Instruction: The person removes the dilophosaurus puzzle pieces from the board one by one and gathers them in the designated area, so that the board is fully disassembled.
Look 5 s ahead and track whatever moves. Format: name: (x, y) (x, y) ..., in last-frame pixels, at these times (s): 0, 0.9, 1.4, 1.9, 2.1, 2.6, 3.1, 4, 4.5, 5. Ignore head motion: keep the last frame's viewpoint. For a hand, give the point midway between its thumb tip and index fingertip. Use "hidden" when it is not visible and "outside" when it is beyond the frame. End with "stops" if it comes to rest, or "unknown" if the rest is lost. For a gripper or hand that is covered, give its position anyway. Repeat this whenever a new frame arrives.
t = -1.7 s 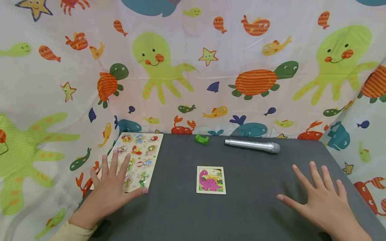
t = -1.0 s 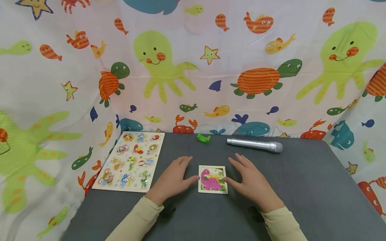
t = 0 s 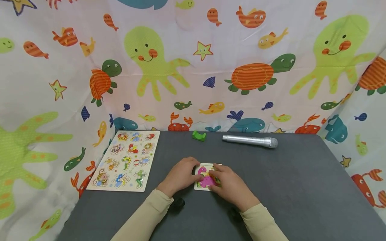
puzzle piece with pink dinosaur head: (201, 169) (201, 169) (201, 169) (201, 169) (201, 169) (201, 169) (202, 170) (165, 166) (163, 167) (161, 168)
left hand: (203, 170) (203, 170) (203, 172) (203, 171) (203, 170) (203, 170) (204, 167) (168, 162) (166, 163) (165, 164)

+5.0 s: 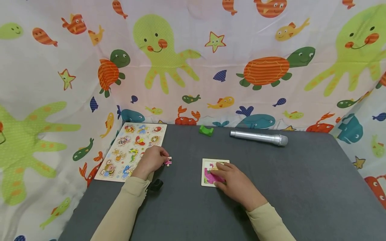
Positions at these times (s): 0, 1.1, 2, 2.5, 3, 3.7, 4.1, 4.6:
cream puzzle piece with pink tab: (214, 165) (214, 165) (214, 165) (214, 165) (214, 165) (215, 165) (198, 160) (181, 161)
left hand: (171, 158) (213, 166) (213, 165) (214, 165) (215, 164) (216, 166) (199, 162) (181, 161)

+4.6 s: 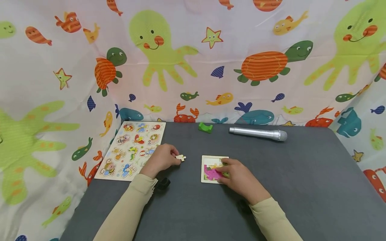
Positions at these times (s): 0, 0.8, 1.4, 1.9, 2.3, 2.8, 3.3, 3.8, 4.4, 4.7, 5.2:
puzzle piece with green foliage: (221, 162) (221, 162) (221, 162) (221, 162) (225, 162) (203, 157) (194, 157) (194, 159) hidden hidden hidden
left hand: (181, 159) (199, 159) (222, 163) (222, 164) (222, 163) (203, 157) (193, 158) (194, 158) (210, 168) stops

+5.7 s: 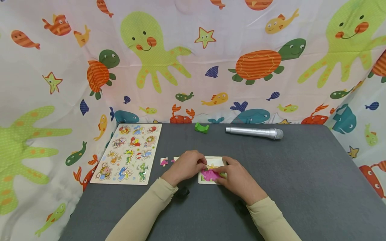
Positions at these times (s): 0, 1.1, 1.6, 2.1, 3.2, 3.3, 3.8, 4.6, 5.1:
puzzle piece with pink dinosaur neck: (205, 169) (204, 169) (172, 172) (162, 176) stops
left hand: (208, 165) (206, 164) (175, 168) (164, 172) (205, 166) (211, 167) (214, 167) stops

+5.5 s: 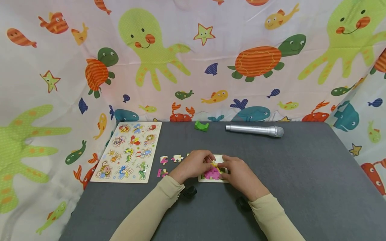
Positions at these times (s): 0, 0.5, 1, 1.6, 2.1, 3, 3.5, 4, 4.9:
pink and yellow puzzle piece: (213, 167) (205, 165) (178, 170) (175, 173) stops
left hand: (214, 163) (206, 159) (180, 164) (177, 165) (205, 164) (220, 167) (220, 166) stops

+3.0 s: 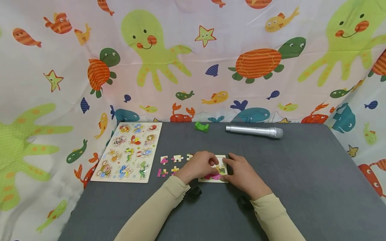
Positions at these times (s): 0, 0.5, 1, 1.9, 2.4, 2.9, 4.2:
green and orange puzzle piece: (221, 169) (221, 169) (221, 169) (220, 168) (208, 163) (190, 170) hidden
left hand: (220, 167) (220, 166) (220, 164) (220, 163) (208, 159) (191, 165) (202, 171)

